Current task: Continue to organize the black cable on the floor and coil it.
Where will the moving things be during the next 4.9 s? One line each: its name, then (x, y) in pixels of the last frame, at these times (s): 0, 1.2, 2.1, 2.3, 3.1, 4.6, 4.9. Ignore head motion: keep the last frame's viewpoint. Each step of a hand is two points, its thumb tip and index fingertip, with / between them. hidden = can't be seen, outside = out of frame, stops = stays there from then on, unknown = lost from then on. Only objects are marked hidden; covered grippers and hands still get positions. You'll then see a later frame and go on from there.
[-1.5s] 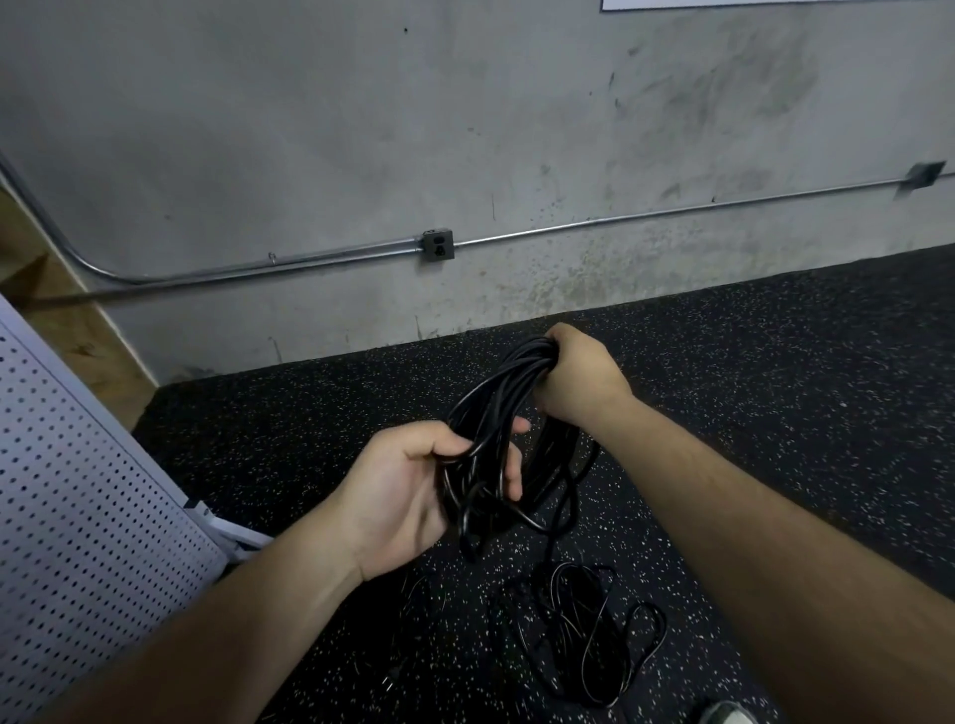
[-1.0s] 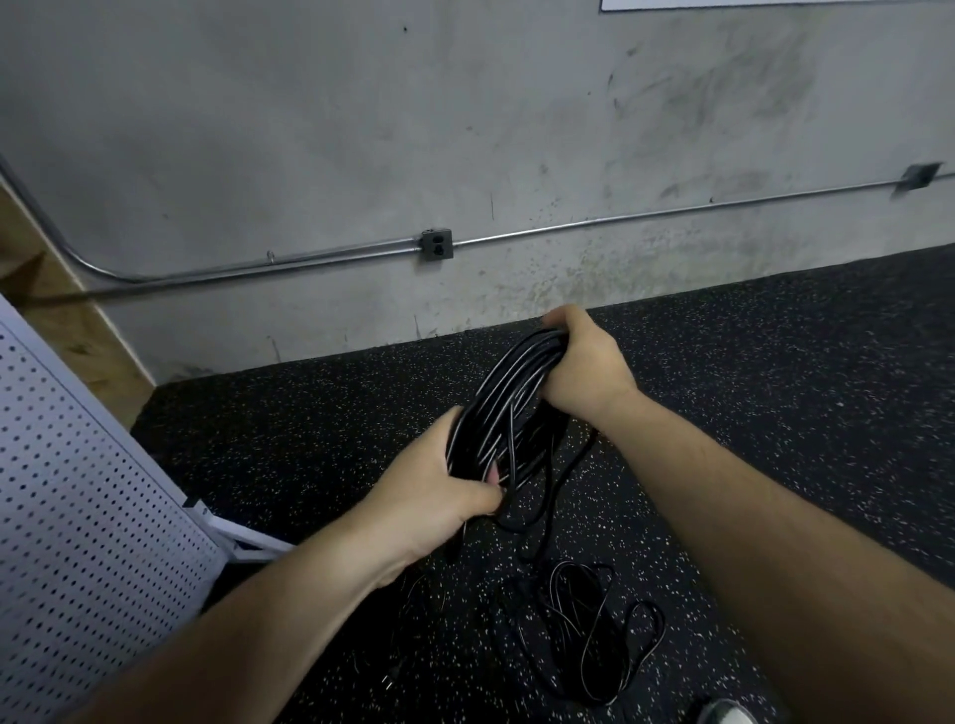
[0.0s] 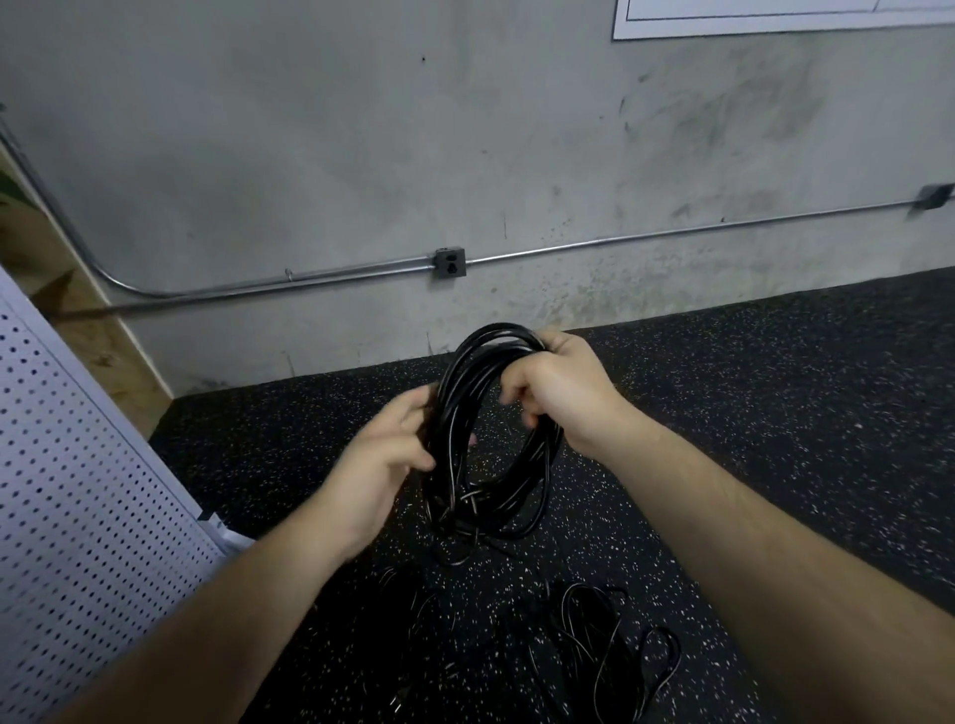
thick coiled black cable: (489, 436) (474, 465) (454, 424) (442, 413) (417, 426) (289, 378) (299, 381)
left hand: (432, 462)/(448, 392) (520, 506)/(511, 463) (478, 405)/(477, 392) (443, 389)/(445, 385) (421, 360)/(396, 392) (254, 307)/(248, 348) (268, 312)/(262, 353)
right hand: (507, 401)/(510, 367) (444, 399)/(448, 379) (465, 361)/(455, 365) (460, 358)/(461, 363) (430, 367)/(437, 370) (420, 477)/(418, 447) (434, 464)/(464, 445)

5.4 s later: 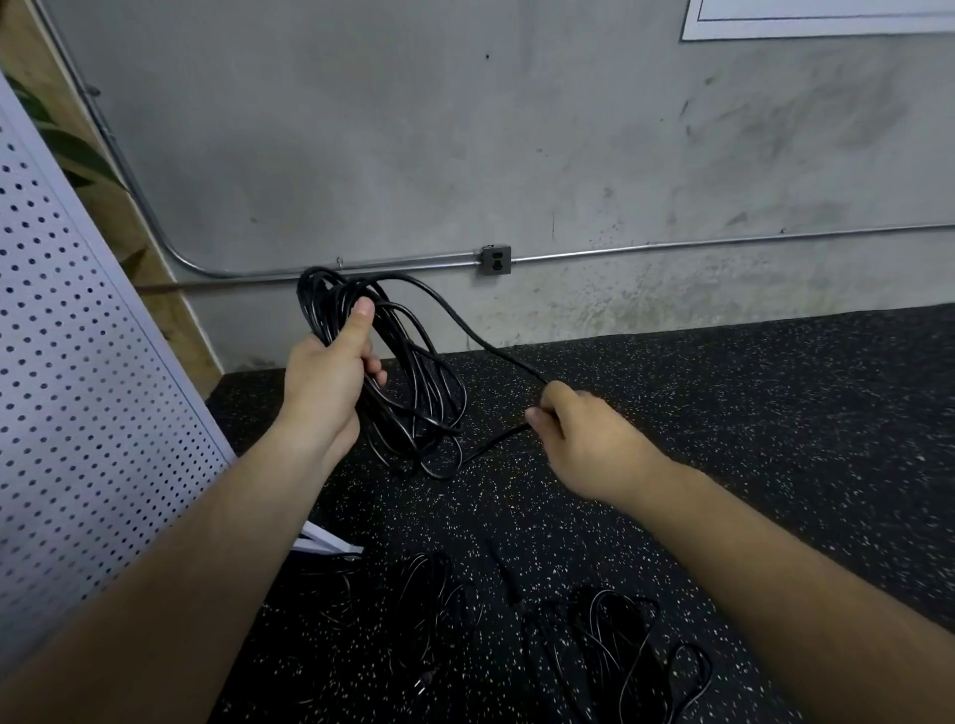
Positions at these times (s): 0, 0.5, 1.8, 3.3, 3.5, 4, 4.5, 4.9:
thick coiled black cable: (394, 370) (397, 377) (439, 399) (486, 439) (469, 436) (461, 416) (419, 508) (400, 644)
left hand: (368, 296)/(361, 346) (368, 301)/(367, 347) (439, 360)/(435, 367) (489, 380)/(469, 406) (461, 378)/(450, 386) (448, 401)/(449, 407) (393, 501)/(396, 508) (420, 678)/(424, 672)
right hand: (528, 408)/(541, 421) (589, 400)/(562, 395) (500, 403)/(506, 401) (490, 415)/(477, 414) (480, 453)/(476, 418) (473, 401)/(469, 394) (409, 513)/(418, 498) (411, 640)/(420, 620)

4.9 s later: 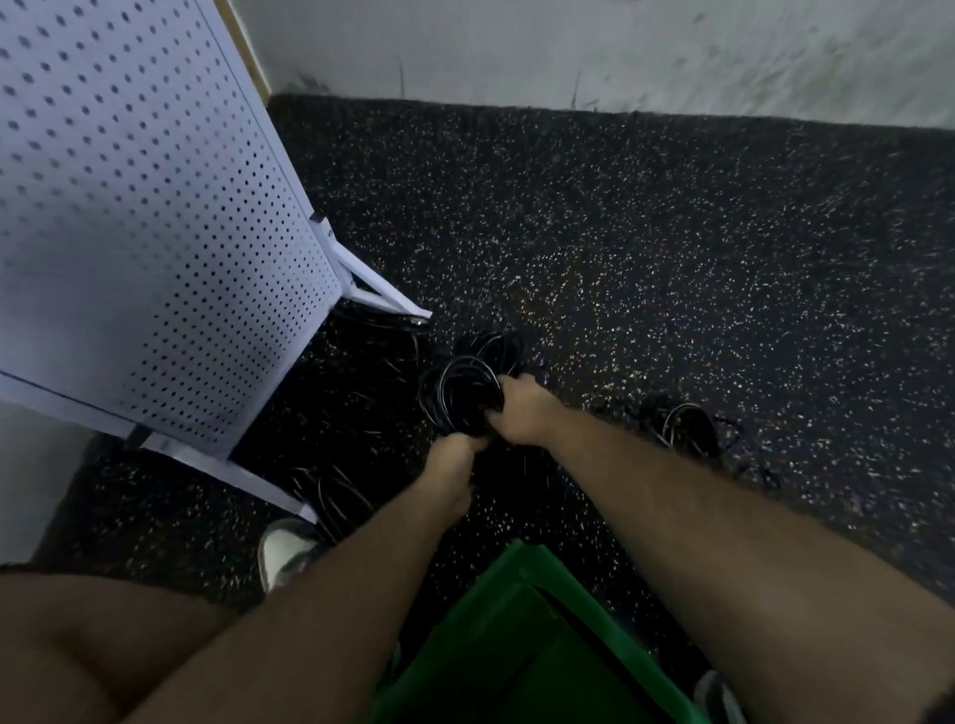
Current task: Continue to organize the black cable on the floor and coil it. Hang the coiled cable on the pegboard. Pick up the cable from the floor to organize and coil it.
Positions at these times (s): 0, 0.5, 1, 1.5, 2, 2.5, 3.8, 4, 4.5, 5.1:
thick coiled black cable: (467, 411) (444, 512) (428, 501) (428, 501) hidden hidden hidden hidden hidden hidden
loose black power cable: (689, 433) (689, 433) (689, 433) (717, 452) (747, 430) outside outside outside outside (912, 316)
left hand: (494, 442)/(495, 438) (473, 526)/(468, 534) (542, 477)/(538, 458) (649, 497)/(662, 471) (672, 458)/(673, 417) (884, 112)/(884, 136) outside outside/(918, 316) outside outside
right hand: (488, 409)/(495, 393) (467, 506)/(464, 469) (550, 480)/(549, 453) (658, 497)/(667, 473) (711, 417)/(728, 413) outside outside unknown

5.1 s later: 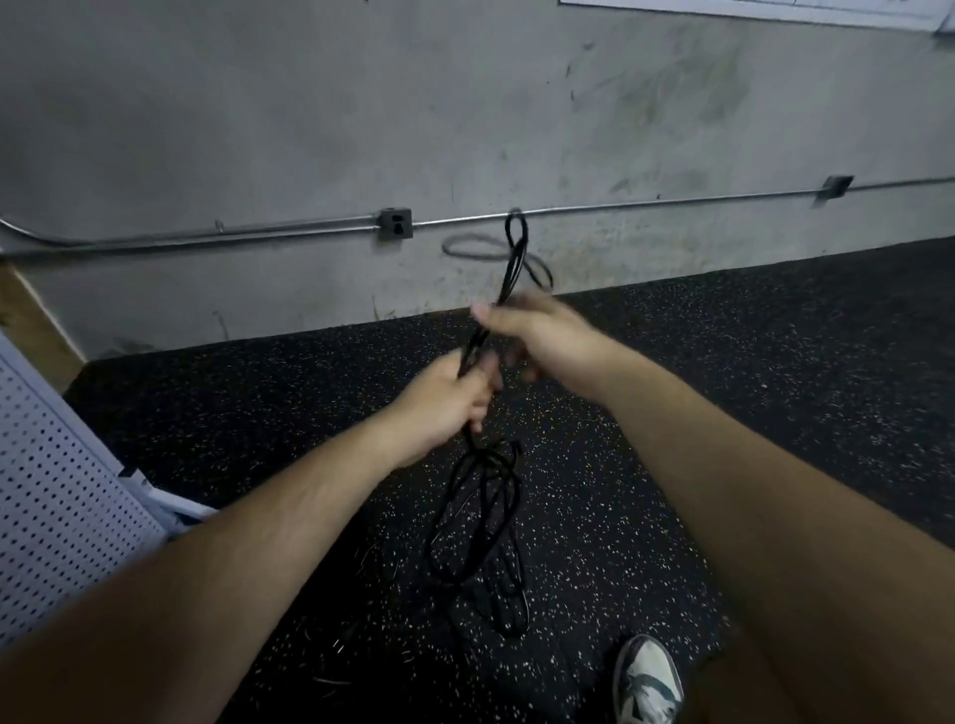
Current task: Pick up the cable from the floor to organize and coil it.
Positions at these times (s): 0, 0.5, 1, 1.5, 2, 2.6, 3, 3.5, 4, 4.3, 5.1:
loose black power cable: (480, 440) (474, 430) (488, 415) (491, 405) (487, 403) (516, 437) (495, 433) (451, 451) (474, 453) (484, 463) (453, 440)
left hand: (492, 358)/(500, 378) (481, 301)/(482, 306) (492, 381)/(481, 374) (464, 377)/(467, 368) (385, 306)/(402, 319) (480, 371)/(491, 370) (450, 339)/(452, 334) (386, 268)/(404, 305) (418, 330)/(410, 363) (413, 383)/(405, 411) (410, 287)/(410, 325)
right hand: (472, 308)/(480, 323) (458, 343)/(450, 354) (486, 294)/(479, 312) (513, 272)/(507, 302) (536, 293)/(546, 300) (517, 281)/(535, 277) (528, 302)/(533, 306) (460, 406)/(477, 419) (535, 260)/(551, 282) (596, 248)/(610, 262) (446, 363)/(448, 367)

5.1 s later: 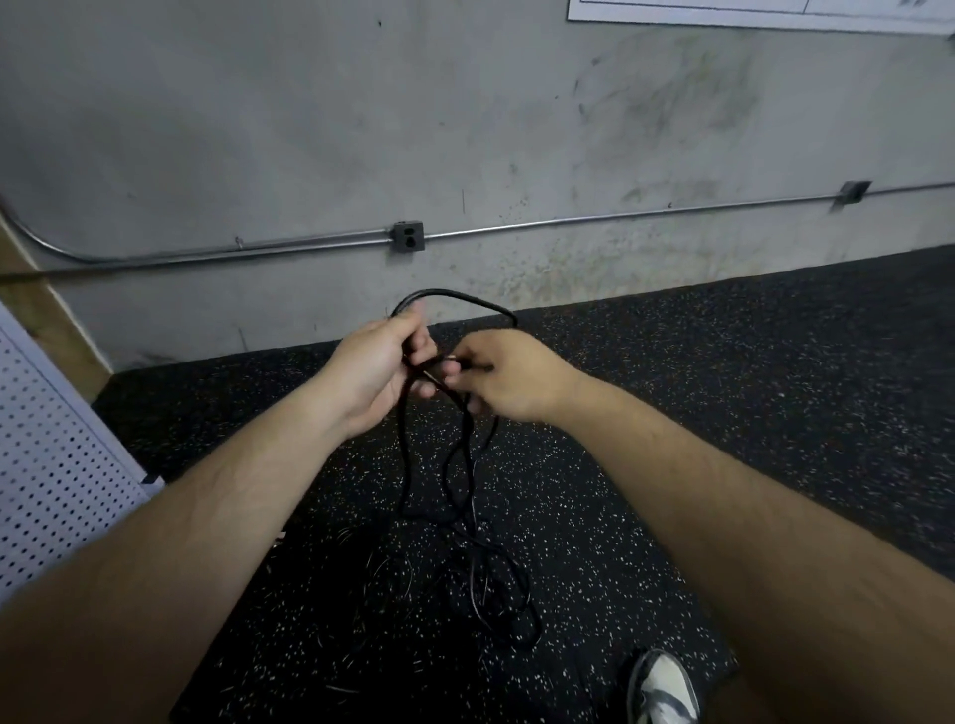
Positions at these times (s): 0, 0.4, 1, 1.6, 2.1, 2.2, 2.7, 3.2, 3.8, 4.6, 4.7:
loose black power cable: (460, 448) (475, 456) (496, 473) (512, 442) (478, 462) (472, 451) (424, 431) (383, 444) (402, 443) (399, 390) (402, 387)
left hand: (417, 299)/(417, 336) (330, 309)/(334, 322) (460, 337)/(489, 378) (465, 409)/(456, 454) (354, 302)/(321, 311) (363, 321)/(331, 304) (408, 315)/(427, 320) (342, 299)/(365, 321) (375, 377)/(382, 401) (365, 358)/(378, 358) (377, 353)/(384, 353)
right hand: (452, 373)/(454, 377) (582, 244)/(563, 279) (537, 223)/(514, 237) (563, 242)/(539, 245) (485, 402)/(498, 438) (463, 409)/(496, 423) (384, 368)/(381, 373) (402, 454)/(416, 466) (466, 390)/(480, 394) (443, 294)/(419, 263) (429, 285)/(413, 257)

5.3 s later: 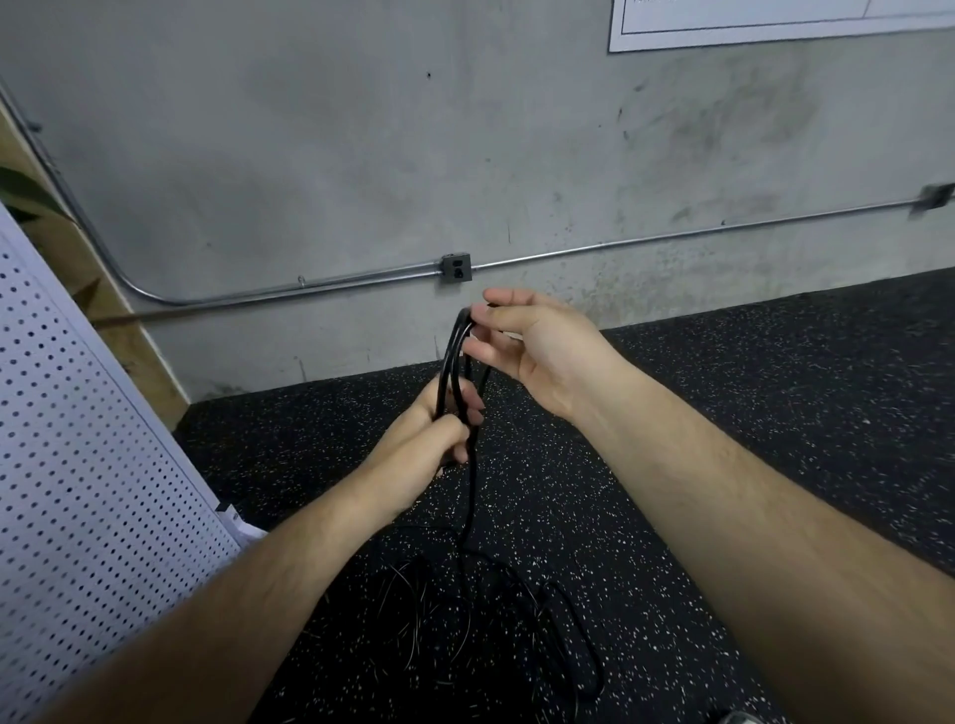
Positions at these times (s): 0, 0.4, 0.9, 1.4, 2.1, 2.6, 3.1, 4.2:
loose black power cable: (466, 425) (455, 424) (466, 427) (473, 439) (465, 454) (420, 439) (392, 450) (472, 447)
left hand: (475, 428)/(488, 405) (451, 437)/(486, 408) (458, 463)/(507, 413) (486, 414)/(497, 409) (449, 378)/(469, 380) (400, 321)/(408, 352) (351, 326)/(359, 356) (456, 378)/(476, 397)
right hand: (472, 319)/(482, 299) (470, 357)/(461, 312) (482, 351)/(489, 355) (478, 343)/(487, 340) (477, 359)/(488, 368) (498, 526)/(472, 476) (481, 563)/(487, 568) (467, 347)/(460, 319)

